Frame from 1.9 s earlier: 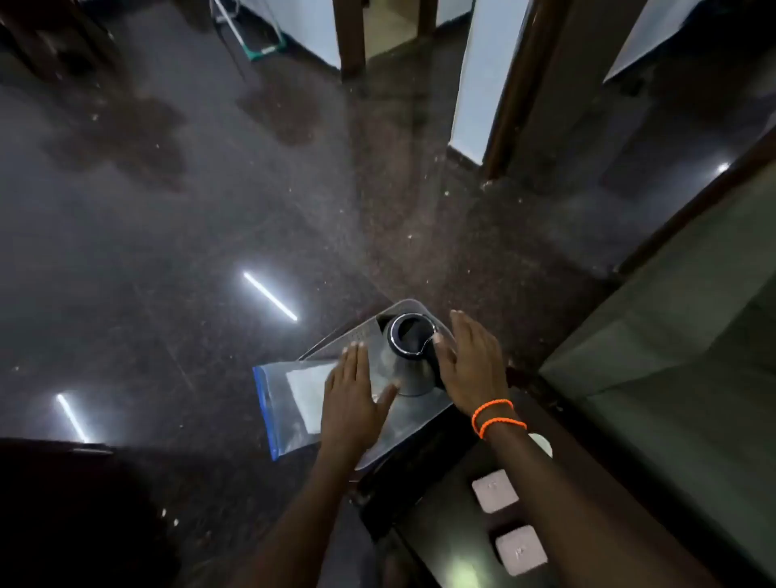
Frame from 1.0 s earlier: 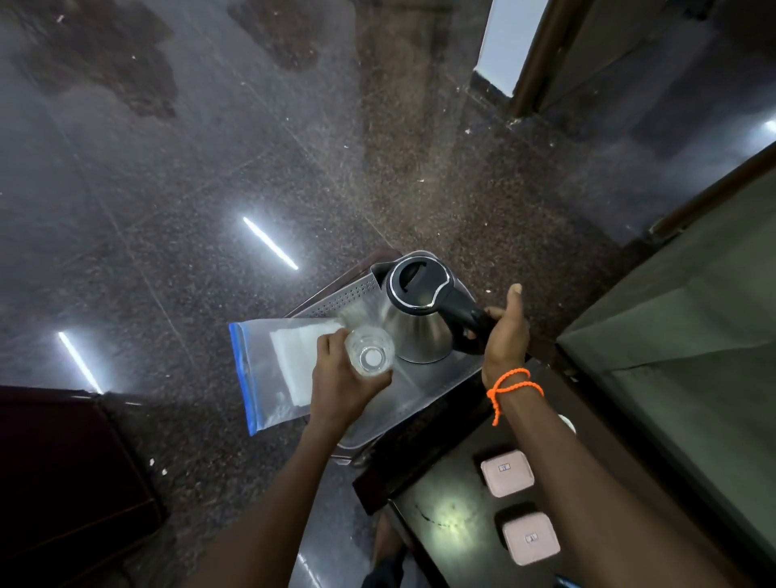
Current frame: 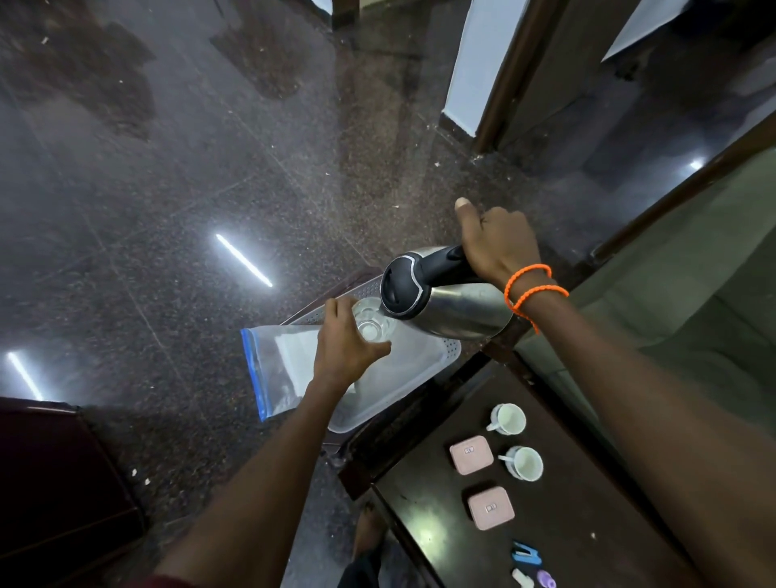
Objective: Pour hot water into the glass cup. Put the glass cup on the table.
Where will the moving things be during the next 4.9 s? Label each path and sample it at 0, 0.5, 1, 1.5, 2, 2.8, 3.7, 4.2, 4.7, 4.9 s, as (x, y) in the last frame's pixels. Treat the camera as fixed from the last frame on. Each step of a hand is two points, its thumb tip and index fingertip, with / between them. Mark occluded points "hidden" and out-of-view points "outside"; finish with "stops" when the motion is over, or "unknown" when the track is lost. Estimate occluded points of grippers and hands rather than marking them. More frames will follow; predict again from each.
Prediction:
steel electric kettle with black handle: (444, 295) (439, 301) (445, 296) (450, 292) (445, 293) (435, 295) (423, 295) (400, 316) (398, 322) (399, 324)
clear drinking glass: (371, 321) (373, 328) (371, 331) (369, 335) (364, 340) (360, 344) (351, 336) (340, 345) (354, 356) (370, 365)
left hand: (390, 348)/(362, 307) (392, 356)/(364, 317) (390, 361)/(360, 318) (387, 365)/(355, 323) (382, 372)/(350, 329) (380, 374)/(348, 334) (372, 359)/(338, 322) (364, 365)/(332, 328) (378, 379)/(347, 340) (395, 392)/(366, 351)
right hand: (463, 197)/(478, 251) (436, 206)/(465, 255) (435, 195)/(472, 238) (434, 192)/(472, 232) (425, 194)/(458, 223) (410, 201)/(442, 229) (476, 223)/(470, 259) (459, 298)/(449, 312) (465, 309)/(445, 327) (488, 330)/(467, 341)

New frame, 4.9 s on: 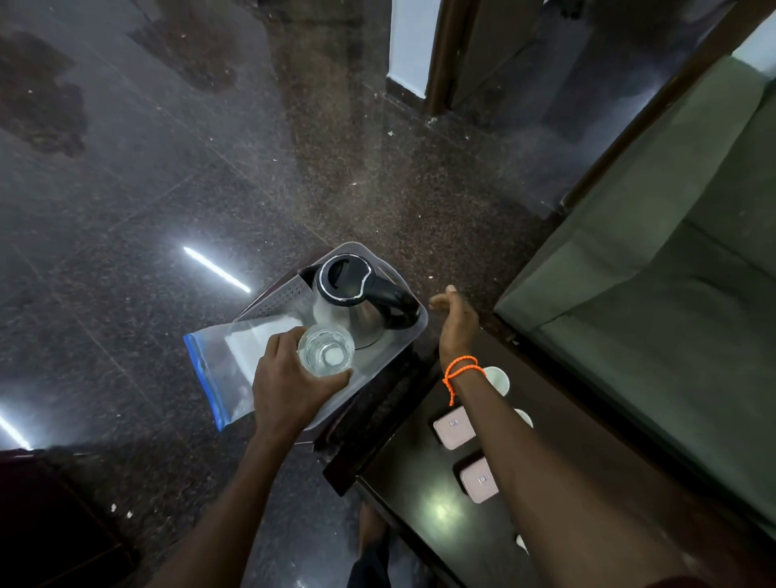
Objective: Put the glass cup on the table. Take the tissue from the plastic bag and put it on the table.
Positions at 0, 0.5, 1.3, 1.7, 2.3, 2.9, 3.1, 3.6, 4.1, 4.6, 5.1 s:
clear drinking glass: (325, 350) (473, 380) (599, 449) stops
blue-zip plastic bag with tissues: (234, 366) (234, 366) (234, 366) (234, 366) (234, 366) (234, 366) (234, 366) (263, 352) (302, 346) (544, 371) (626, 445)
left hand: (350, 375)/(312, 335) (509, 423)/(485, 372) (627, 491)/(621, 441) (619, 486)/(614, 438) (623, 492)/(600, 428) (366, 432)/(360, 423) (249, 426)/(240, 426) (222, 384)/(230, 378) (266, 376)/(267, 360) (483, 390)/(502, 384) (620, 442)/(606, 423)
right hand: (448, 290)/(426, 306) (541, 434)/(529, 449) (584, 534)/(577, 549) (623, 505)/(606, 517) (675, 459)/(652, 476) (404, 372)/(409, 385) (299, 389)/(309, 394) (217, 380)/(229, 372) (351, 350)/(328, 333) (608, 381)/(613, 392) (715, 480)/(728, 475)

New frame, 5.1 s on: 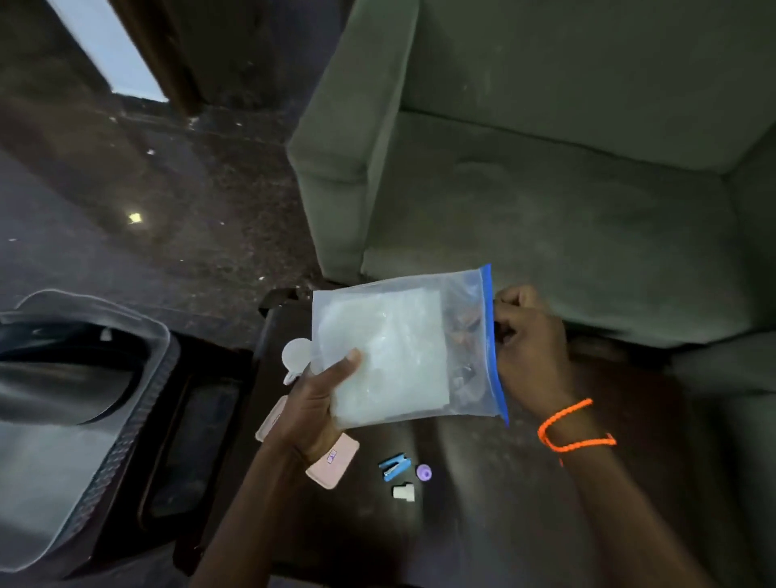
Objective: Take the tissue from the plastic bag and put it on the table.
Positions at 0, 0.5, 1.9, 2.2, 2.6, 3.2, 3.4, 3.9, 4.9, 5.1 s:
blue-zip plastic bag with tissues: (406, 348) (417, 370) (391, 367) (399, 363) (404, 370) (355, 361) (365, 372) (400, 402) (524, 500) (528, 501)
stack of white tissues: hidden hidden hidden hidden (468, 356) (541, 383) (508, 390) (493, 383) stops
left hand: (364, 354)/(368, 339) (378, 367)/(381, 347) (343, 354)/(369, 348) (344, 354)/(366, 349) (367, 372)/(375, 359) (343, 378)/(377, 375) (348, 390)/(393, 380) (380, 396)/(394, 394) (512, 514)/(497, 498) (509, 510)/(488, 488)
right hand: (461, 338)/(463, 327) (450, 362)/(453, 361) (415, 365)/(409, 346) (433, 354)/(438, 347) (443, 370)/(438, 352) (544, 396)/(535, 403) (507, 396)/(508, 393) (499, 386)/(507, 395) (599, 509)/(579, 501) (568, 524)/(582, 521)

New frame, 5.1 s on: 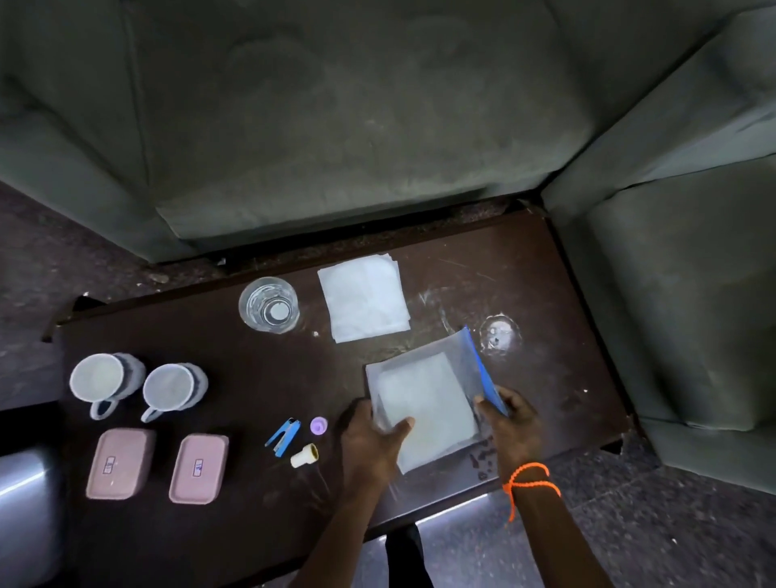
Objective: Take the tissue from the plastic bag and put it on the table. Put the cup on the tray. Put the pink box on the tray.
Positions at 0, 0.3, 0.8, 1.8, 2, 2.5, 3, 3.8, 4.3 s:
small white cup: (105, 378) (105, 378) (105, 378) (112, 372) (74, 379) outside outside outside outside
small white cup: (173, 387) (173, 387) (173, 387) (169, 384) (146, 381) outside outside outside outside
left hand: (412, 419)/(388, 408) (398, 421)/(366, 402) (312, 394)/(306, 384) (117, 394)/(73, 364) (78, 402)/(37, 378) outside outside outside (14, 567)/outside
right hand: (474, 400)/(483, 392) (476, 399)/(491, 390) (359, 375)/(367, 352) (139, 406)/(164, 365) (113, 406)/(134, 359) outside outside outside (79, 548)/(96, 501)

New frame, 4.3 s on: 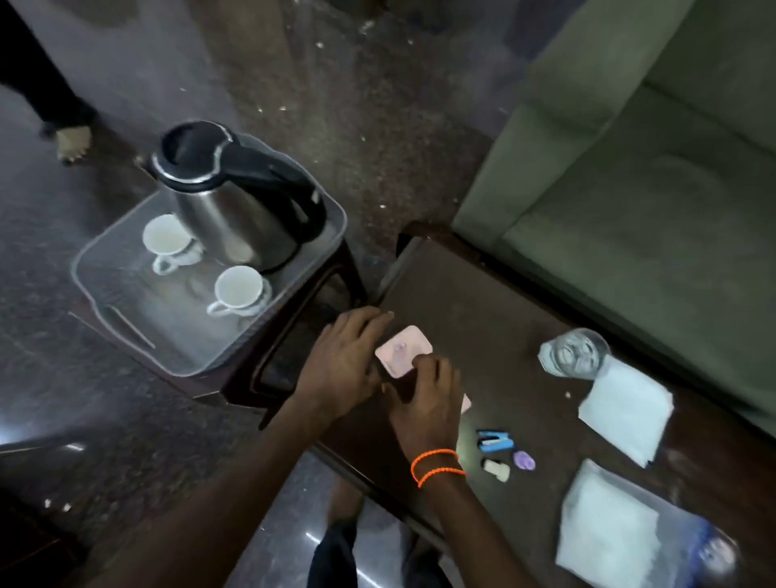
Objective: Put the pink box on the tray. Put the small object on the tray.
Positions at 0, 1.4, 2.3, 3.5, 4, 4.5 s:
pink box: (404, 350) (162, 309) (172, 313) (168, 305) stops
pink box: (463, 404) (191, 334) (192, 338) (204, 333) stops
left hand: (380, 370)/(384, 314) (134, 353)/(180, 270) (142, 291)/(198, 274) (454, 429)/(458, 422) (507, 490)/(512, 467) (499, 481)/(506, 467)
right hand: (384, 387)/(412, 371) (161, 359)/(188, 311) (182, 346)/(196, 325) (489, 456)/(490, 428) (528, 475)/(529, 450) (529, 461)/(531, 450)

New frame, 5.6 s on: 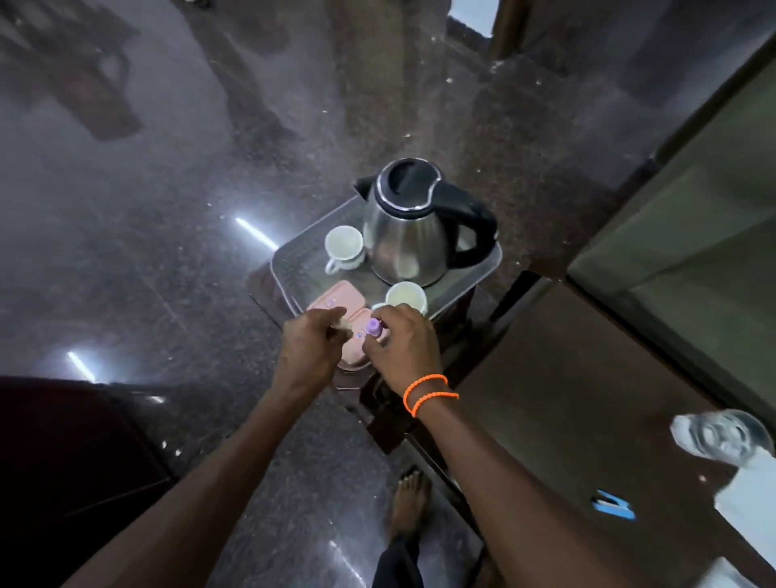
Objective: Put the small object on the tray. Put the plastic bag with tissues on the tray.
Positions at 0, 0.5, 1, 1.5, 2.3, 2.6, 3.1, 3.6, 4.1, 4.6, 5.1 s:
blue-zip plastic bag with tissues: (723, 575) (723, 575) (723, 575) (723, 575) (723, 575) (723, 575) (723, 575) (723, 575) (723, 575) outside outside
small blue stapler: (612, 506) (612, 506) (612, 506) (609, 504) (531, 377) (413, 299) (331, 302) (339, 304) hidden hidden hidden
left hand: (347, 335)/(341, 311) (352, 333)/(340, 311) (492, 391)/(496, 365) (611, 517)/(615, 482) (524, 392)/(529, 372) (414, 313)/(410, 293) (326, 315)/(324, 301) (349, 316)/(348, 289) (594, 417)/(599, 413) outside/(755, 581) outside
right hand: (372, 336)/(376, 329) (360, 329)/(368, 322) (518, 406)/(521, 386) (617, 530)/(619, 490) (550, 392)/(539, 369) (432, 311)/(418, 284) (348, 300)/(334, 286) (380, 299)/(374, 283) (607, 454)/(604, 430) outside outside

